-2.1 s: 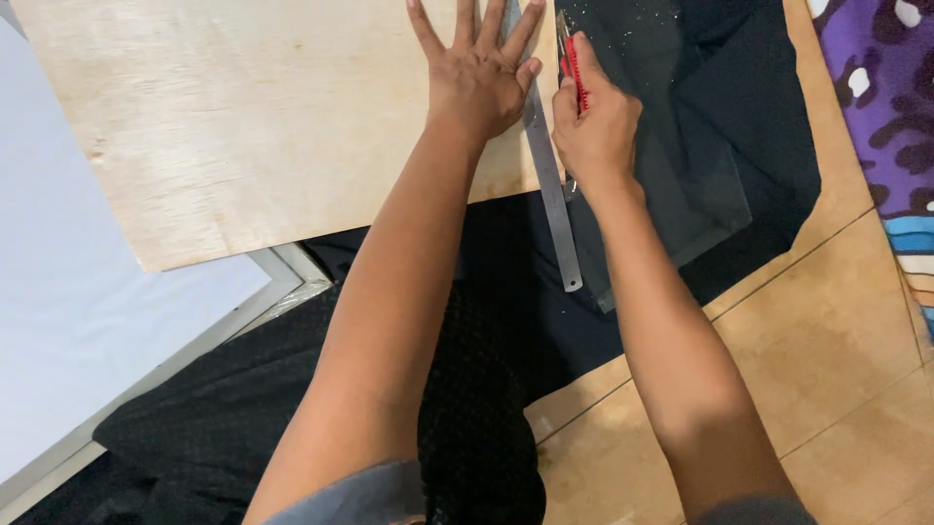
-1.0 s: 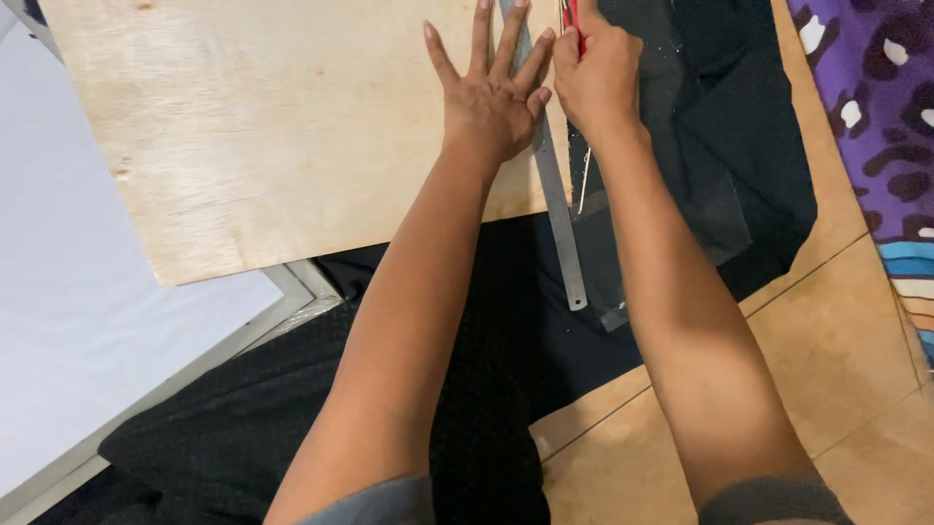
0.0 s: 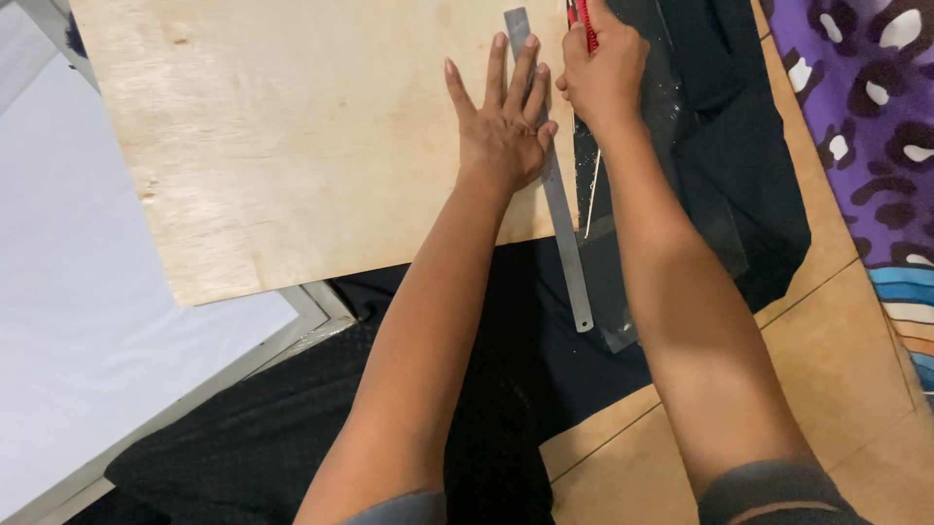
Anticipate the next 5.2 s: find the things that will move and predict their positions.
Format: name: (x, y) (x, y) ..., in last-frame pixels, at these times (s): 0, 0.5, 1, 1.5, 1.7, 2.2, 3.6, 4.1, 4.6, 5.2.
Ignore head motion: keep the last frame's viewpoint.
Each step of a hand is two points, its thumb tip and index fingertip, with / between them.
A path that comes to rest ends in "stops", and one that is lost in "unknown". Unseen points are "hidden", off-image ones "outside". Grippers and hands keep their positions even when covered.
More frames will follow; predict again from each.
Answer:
red utility knife: (581, 17) (578, 37) (580, 63) (585, 61) (586, 48) (606, 9) outside stops
right hand: (582, 26)/(562, 12) (576, 51)/(580, 10) (580, 82)/(587, 43) (582, 72)/(590, 30) (583, 61)/(589, 21) (597, 19)/outside outside unknown

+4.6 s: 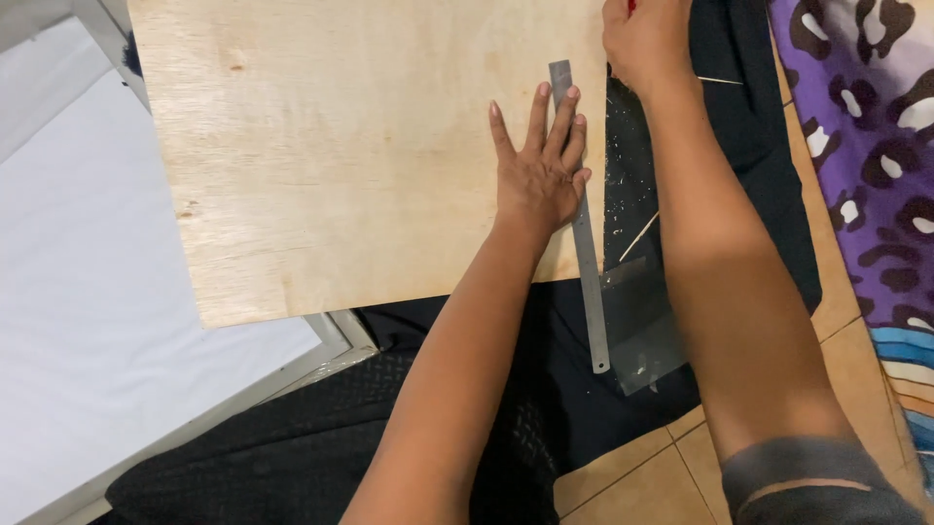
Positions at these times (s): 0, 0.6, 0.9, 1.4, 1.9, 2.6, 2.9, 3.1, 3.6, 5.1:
red utility knife: (632, 4) (638, 9) (625, 15) (626, 36) (677, 109) (704, 247) stops
steel ruler: (581, 219) (581, 219) (581, 219) (581, 219) (581, 219) (581, 219) (572, 233) (559, 225) (539, 218) (539, 218)
left hand: (590, 169)/(585, 112) (591, 168)/(587, 112) (591, 169)/(587, 112) (591, 168)/(587, 111) (591, 170)/(585, 113) (581, 184)/(598, 128) (624, 276)/(621, 169) (611, 268)/(615, 168) (627, 250)/(628, 165) (647, 169)/(658, 98)
right hand: outside/(624, 2) outside/(620, 19) (623, 13)/(627, 43) (623, 47)/(617, 29) (667, 120)/(696, 82) (688, 261)/(725, 235) (684, 262)/(725, 234) (688, 261)/(727, 234) (686, 261)/(724, 235) (675, 260)/(724, 234)

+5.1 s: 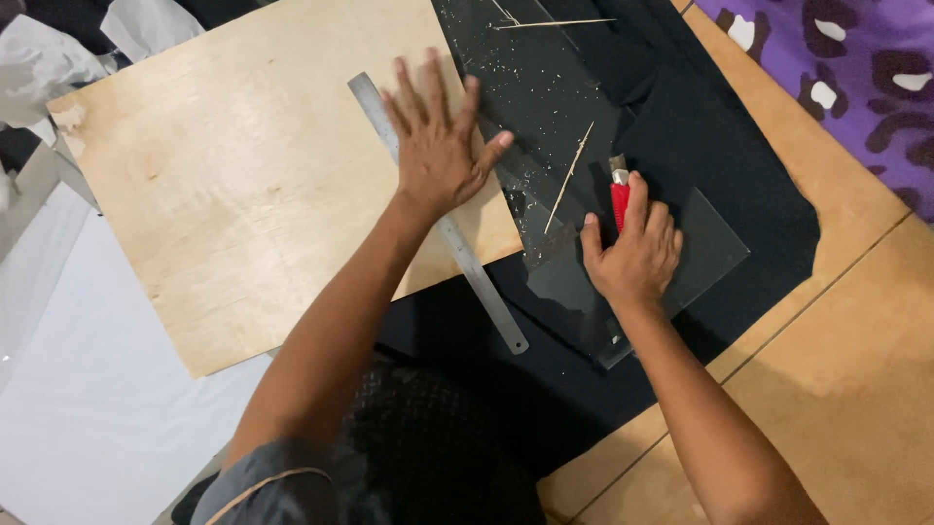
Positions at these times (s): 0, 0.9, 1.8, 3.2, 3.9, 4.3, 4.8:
red utility knife: (620, 197) (617, 194) (571, 177) (485, 142) (497, 166) (505, 194) (513, 219)
right hand: (591, 218)/(636, 174) (589, 217)/(633, 174) (567, 194)/(586, 148) (493, 156)/(491, 124) (508, 187)/(501, 159) (516, 214)/(509, 180) (523, 240)/(517, 207)

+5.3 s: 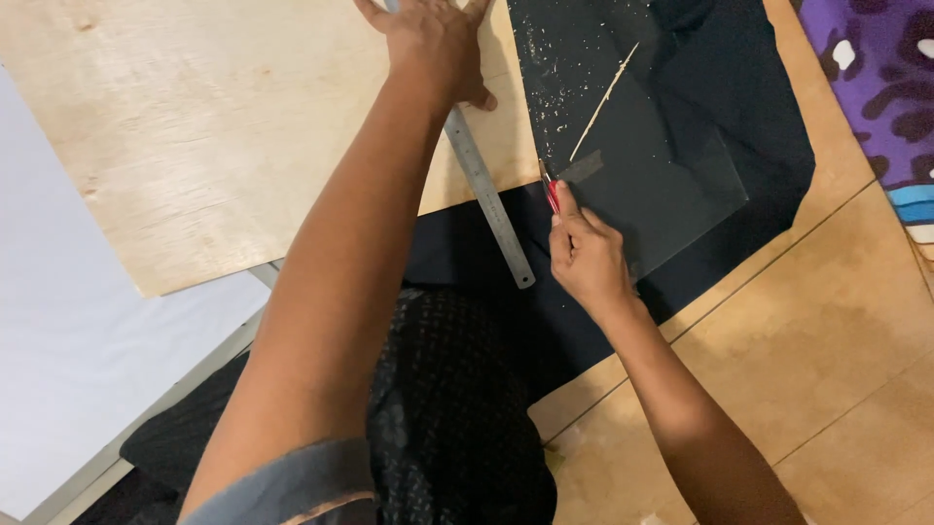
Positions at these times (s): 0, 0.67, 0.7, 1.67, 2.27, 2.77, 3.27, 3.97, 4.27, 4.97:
red utility knife: (552, 193) (556, 6) outside hidden (525, 42) (546, 147) (554, 205) (644, 161) (636, 165) (613, 202)
steel ruler: (460, 137) (460, 137) (460, 137) (460, 137) (460, 137) (460, 137) (460, 137) (460, 137) (458, 139) (608, 81)
right hand: (557, 221)/(558, 184) (545, 37)/outside (540, 10)/outside unknown

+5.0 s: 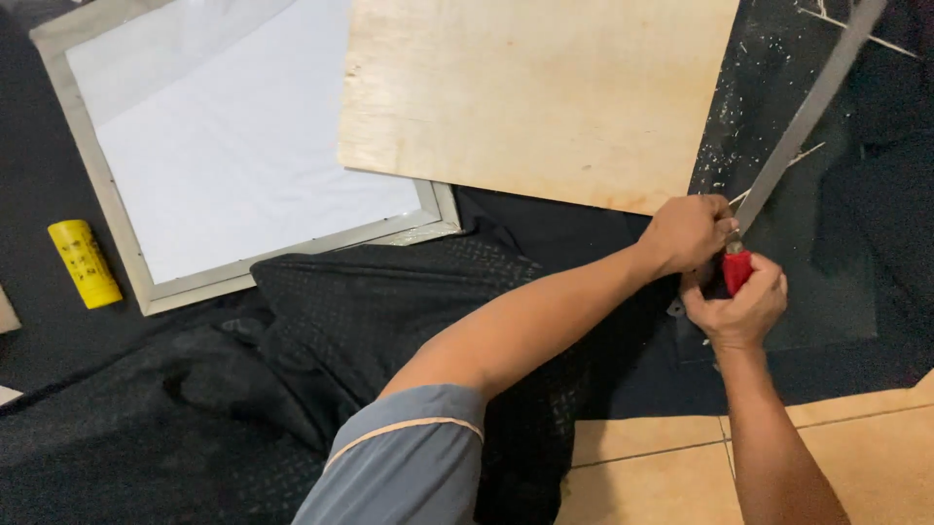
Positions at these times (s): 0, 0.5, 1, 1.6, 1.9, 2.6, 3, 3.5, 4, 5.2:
red utility knife: (736, 267) (724, 269) (720, 261) (712, 257) (711, 256) (712, 255) (713, 255) (717, 247) (715, 261) (716, 260)
steel ruler: (790, 146) (801, 161) stops
plywood sheet: (543, 55) (543, 55) (543, 55) (543, 1) outside outside outside outside outside (549, 22)
left hand: (735, 220)/(720, 228) (622, 148)/(601, 134) (483, 163)/(476, 198) (520, 131)/(498, 142) (507, 108)/(484, 114) (585, 78)/(571, 72) (677, 106)/(700, 89) (676, 117)/(701, 92) outside (456, 2)/outside
right hand: (691, 277)/(745, 263) (704, 275)/(738, 260) (703, 270)/(734, 257) (699, 265)/(728, 254) (700, 265)/(727, 253) (701, 265)/(728, 252) (704, 264)/(730, 252) (693, 265)/(720, 251) (705, 270)/(730, 255) (706, 270)/(733, 255)

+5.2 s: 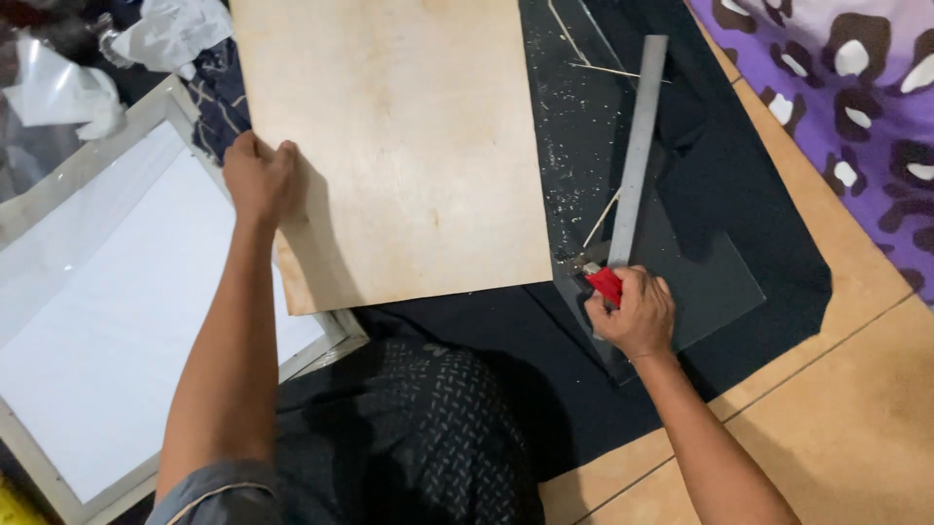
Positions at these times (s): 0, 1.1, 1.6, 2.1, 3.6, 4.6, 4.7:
red utility knife: (604, 283) (554, 235) (605, 256) (598, 257) (597, 251) (567, 201) (564, 198)
steel ruler: (632, 181) (528, 127) (539, 131) (531, 116) (529, 99) (509, 79) (512, 67)
left hand: (287, 142)/(255, 134) (478, 324)/(467, 258) (522, 253)/(512, 191) (543, 139)/(534, 62) (508, 166)/(486, 111) (529, 81)/outside (524, 78)/outside
right hand: (601, 294)/(615, 274) (544, 247)/(566, 229) (564, 266)/(616, 257) (555, 272)/(612, 261) (578, 260)/(613, 255) (542, 200)/(571, 205) (543, 197)/(569, 202)

